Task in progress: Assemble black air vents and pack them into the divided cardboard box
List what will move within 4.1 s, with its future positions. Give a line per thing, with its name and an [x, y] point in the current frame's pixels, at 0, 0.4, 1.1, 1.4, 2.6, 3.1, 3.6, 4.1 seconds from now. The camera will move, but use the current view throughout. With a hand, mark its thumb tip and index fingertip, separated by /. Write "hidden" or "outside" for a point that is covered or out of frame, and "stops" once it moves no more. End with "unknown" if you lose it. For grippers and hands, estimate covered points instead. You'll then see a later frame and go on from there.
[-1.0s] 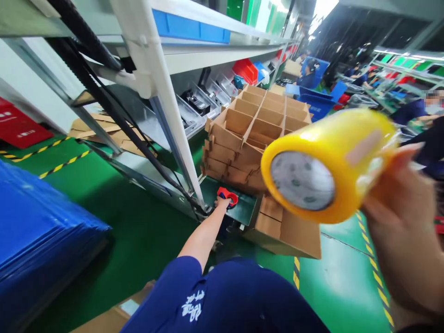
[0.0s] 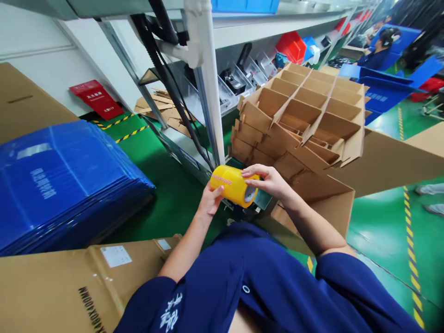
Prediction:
stack of yellow tape rolls: [229, 183] [238, 198] [233, 211] [233, 204] [233, 177] [232, 181] [215, 180] [212, 189]
clear plastic wrap: hidden hidden [258, 209] [250, 202] hidden hidden hidden hidden
left hand: [224, 188]/[222, 178] [230, 199]/[235, 188] [216, 199]/[233, 206] unknown
right hand: [246, 183]/[244, 179] [250, 182]/[252, 185] [260, 200]/[268, 204] [255, 200]/[253, 194] [240, 187]/[243, 179] [244, 194]/[246, 185] [236, 189]/[238, 177] [274, 165]/[260, 172]

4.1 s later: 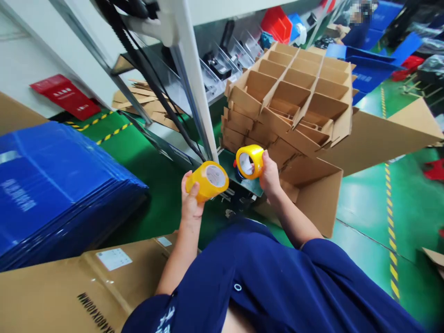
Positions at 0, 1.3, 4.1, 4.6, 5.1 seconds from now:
stack of yellow tape rolls: [207, 181] [217, 186] hidden hidden hidden
single yellow tape roll: [250, 161] [261, 181] stops
clear plastic wrap: hidden [252, 204] hidden [260, 199] [233, 193]
left hand: [198, 183]/[190, 173] [208, 188]/[212, 175] unknown
right hand: [268, 151]/[254, 160] [228, 200]/[223, 167] [284, 189]/[285, 195] [264, 184]/[258, 181] [231, 164]/[229, 169]

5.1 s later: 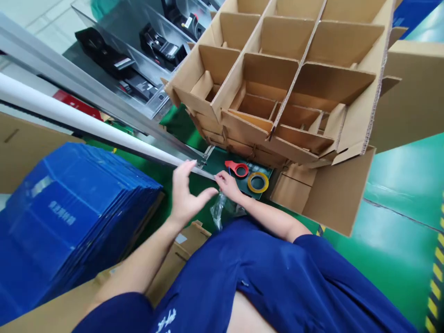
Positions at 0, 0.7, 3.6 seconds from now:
red and blue tape dispenser: [237, 169] [233, 169] outside
single yellow tape roll: [258, 182] [258, 182] outside
clear plastic wrap: [219, 209] [226, 210] outside
left hand: [214, 190]/[195, 165] [223, 199]/[223, 208] outside
right hand: [213, 177]/[213, 181] [229, 178]/[230, 172] unknown

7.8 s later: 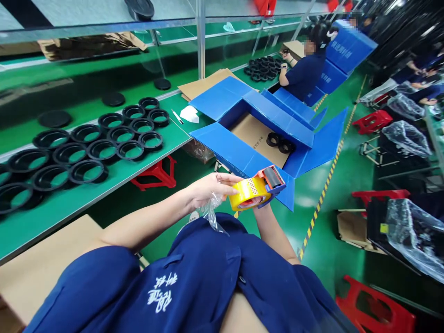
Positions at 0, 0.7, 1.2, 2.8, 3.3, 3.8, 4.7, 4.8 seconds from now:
single yellow tape roll: [248, 193] [196, 168] [207, 174] [220, 178] [214, 180] [210, 175] [209, 170] [211, 171]
clear plastic wrap: [212, 211] [166, 184] [183, 193] [187, 188] [183, 191] [179, 185] [184, 178] [186, 178]
left hand: [241, 194]/[244, 183] [194, 164]/[198, 160] [210, 170]/[208, 166] [199, 165]/[212, 167] [204, 171]/[205, 169] [203, 166]/[201, 167] [206, 163]/[205, 160] [208, 165]/[207, 162]

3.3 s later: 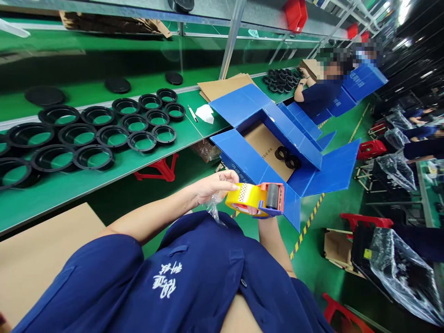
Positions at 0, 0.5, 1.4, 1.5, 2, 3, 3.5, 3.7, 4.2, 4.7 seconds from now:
red and blue tape dispenser: hidden [251, 205] [249, 198] [251, 196] [255, 194] [249, 190] [238, 186] [226, 185] [199, 182] [107, 156]
single yellow tape roll: [246, 199] [240, 191] [240, 186] [241, 187] [246, 196] [249, 178] [228, 176] [221, 176] [205, 174] [111, 146]
clear plastic wrap: [214, 205] [210, 198] [217, 192] [218, 192] [220, 172] [235, 197] [242, 177] [220, 187] [148, 201] [61, 187]
left hand: [240, 189]/[235, 184] [238, 183]/[231, 181] [242, 181]/[237, 175] [245, 183]/[239, 178] [244, 194]/[249, 196] [264, 176]/[256, 175] [248, 172]/[246, 176] [251, 206]/[246, 212] [135, 173]/[130, 180] outside/[23, 190]

